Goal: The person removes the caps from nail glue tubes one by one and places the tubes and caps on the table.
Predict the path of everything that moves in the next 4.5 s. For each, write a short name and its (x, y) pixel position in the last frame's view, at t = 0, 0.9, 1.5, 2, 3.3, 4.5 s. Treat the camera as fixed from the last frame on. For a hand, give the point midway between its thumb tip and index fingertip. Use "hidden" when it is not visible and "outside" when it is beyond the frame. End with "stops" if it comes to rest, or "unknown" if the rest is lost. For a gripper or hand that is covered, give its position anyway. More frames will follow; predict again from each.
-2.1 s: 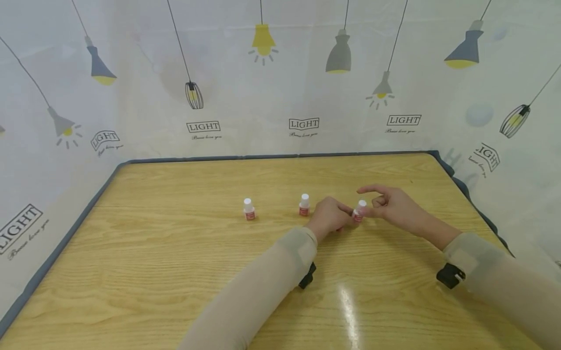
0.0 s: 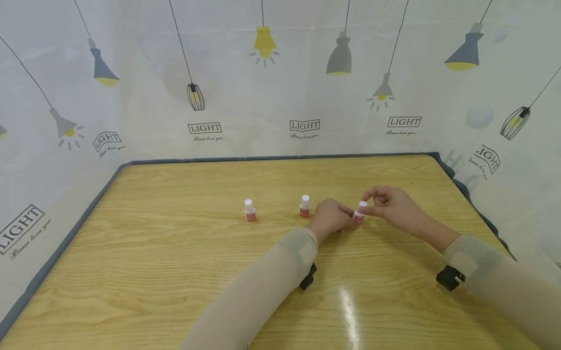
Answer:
white nail glue brush cap: (363, 206) (362, 206) (363, 204) (369, 200) (384, 208) (370, 213)
right hand: (357, 204) (357, 205) (357, 202) (363, 197) (381, 206) (368, 216)

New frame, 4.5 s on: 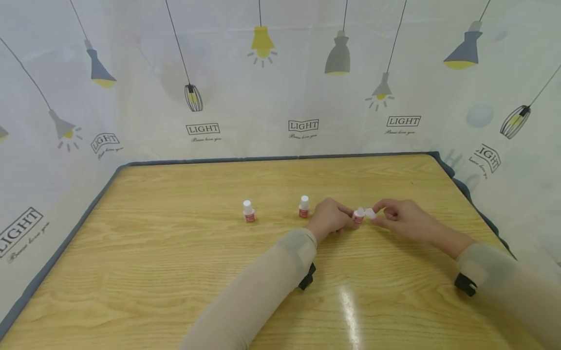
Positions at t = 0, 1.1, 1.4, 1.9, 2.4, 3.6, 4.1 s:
left hand: (355, 219) (355, 218) (355, 218) (354, 217) (323, 206) (305, 210) (305, 211)
right hand: (368, 216) (365, 219) (365, 219) (363, 202) (331, 180) (301, 199) (301, 200)

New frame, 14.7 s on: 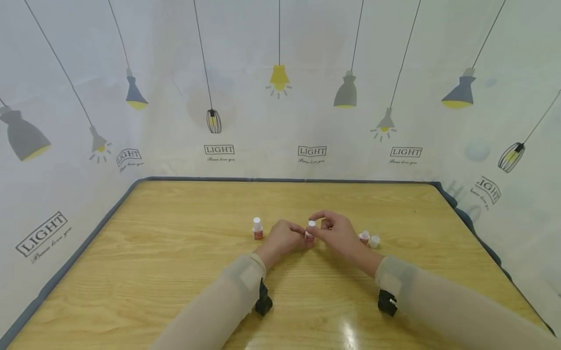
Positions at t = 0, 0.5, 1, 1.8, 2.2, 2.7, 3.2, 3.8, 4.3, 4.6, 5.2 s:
white nail glue brush cap: (311, 225) (311, 225) (312, 225) (313, 221) (317, 216) (324, 222) (326, 232) (322, 233) stops
right hand: (308, 222) (308, 222) (309, 222) (310, 218) (314, 215) (325, 219) (327, 233) (323, 235) stops

